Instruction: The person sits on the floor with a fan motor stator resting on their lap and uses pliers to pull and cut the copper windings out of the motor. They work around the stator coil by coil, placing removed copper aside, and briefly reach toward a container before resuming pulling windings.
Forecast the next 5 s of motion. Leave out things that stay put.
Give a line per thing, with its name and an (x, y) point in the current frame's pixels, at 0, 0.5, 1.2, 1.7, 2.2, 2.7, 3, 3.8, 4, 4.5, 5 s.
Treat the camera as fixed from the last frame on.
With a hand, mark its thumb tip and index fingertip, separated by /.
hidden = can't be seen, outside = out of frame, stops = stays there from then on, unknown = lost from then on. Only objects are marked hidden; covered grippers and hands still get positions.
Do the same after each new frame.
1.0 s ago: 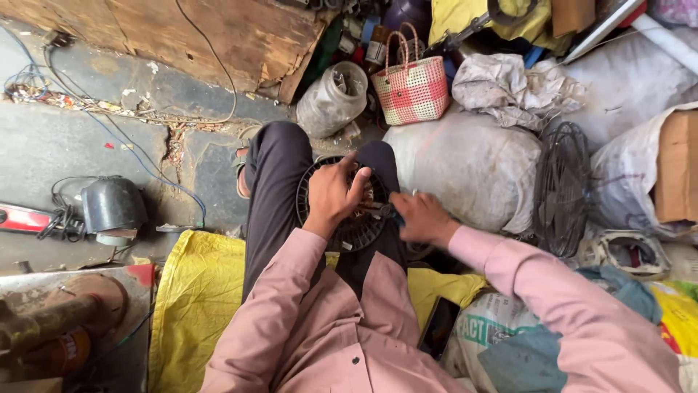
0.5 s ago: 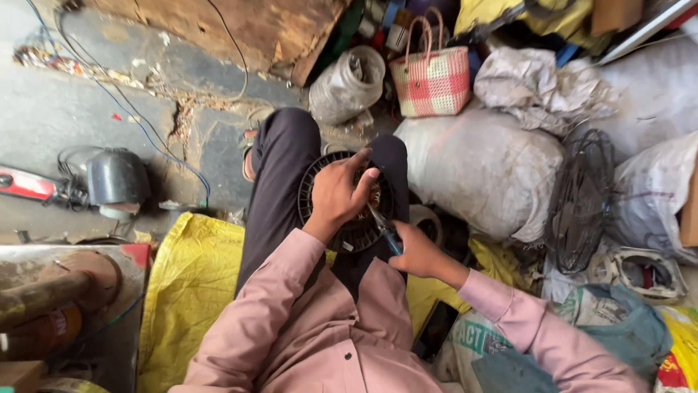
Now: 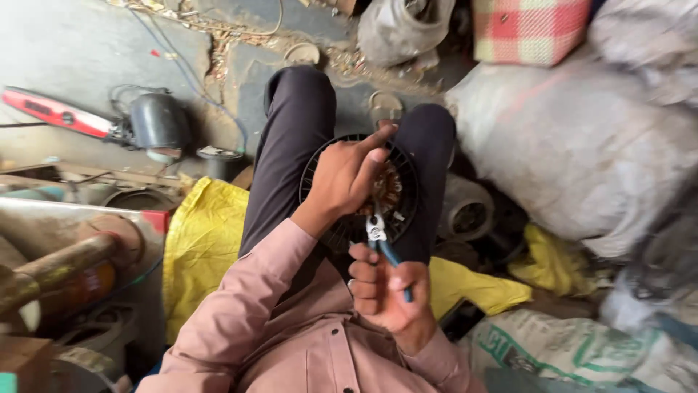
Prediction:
blue-handled pliers: (380, 240) (390, 235) (380, 241) (376, 258) (379, 233) (377, 217) (379, 209) (381, 157) (390, 199) (381, 223) (393, 228)
round black fan motor stator with copper windings: (360, 194) (361, 196) (339, 206) (344, 201) (347, 200) (354, 192) (355, 191) (352, 183) (353, 193) (354, 197) (373, 190)
left hand: (383, 147)/(391, 120) (394, 154)/(394, 119) (363, 162)/(363, 126) (375, 177)/(369, 148) (363, 171)/(362, 129) (375, 166)/(343, 114) (382, 167)/(346, 120) (381, 179)/(345, 141) (369, 172)/(345, 141) (390, 204)/(376, 146) (358, 258)/(357, 248)
right hand: (393, 285)/(375, 262) (415, 262)/(391, 246) (408, 252)/(369, 237) (402, 289)/(392, 258) (447, 254)/(416, 256) (460, 207)/(436, 229) (461, 190)/(441, 216) (431, 68)/(425, 109) (461, 149)/(448, 181) (394, 240)/(409, 231) (404, 249)/(385, 226)

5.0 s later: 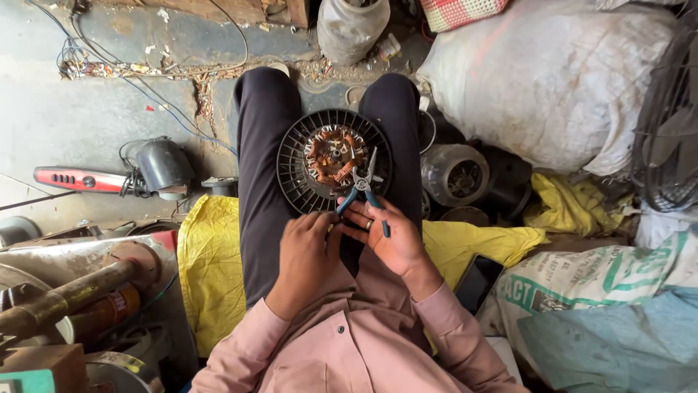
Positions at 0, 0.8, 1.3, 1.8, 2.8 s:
blue-handled pliers: (363, 191) (367, 190) (381, 167) (449, 154) (426, 212)
round black fan motor stator with copper windings: (335, 162) (329, 162) (324, 163) (308, 167) (334, 166)
left hand: (340, 226)/(336, 218) (329, 123)/(348, 134) (324, 121)/(336, 120) (307, 145)/(314, 134) (309, 120)/(340, 99)
right hand: (377, 206)/(358, 192) (380, 222)/(378, 210) (393, 175)/(396, 166) (441, 173)/(442, 164) (448, 246)/(426, 228)

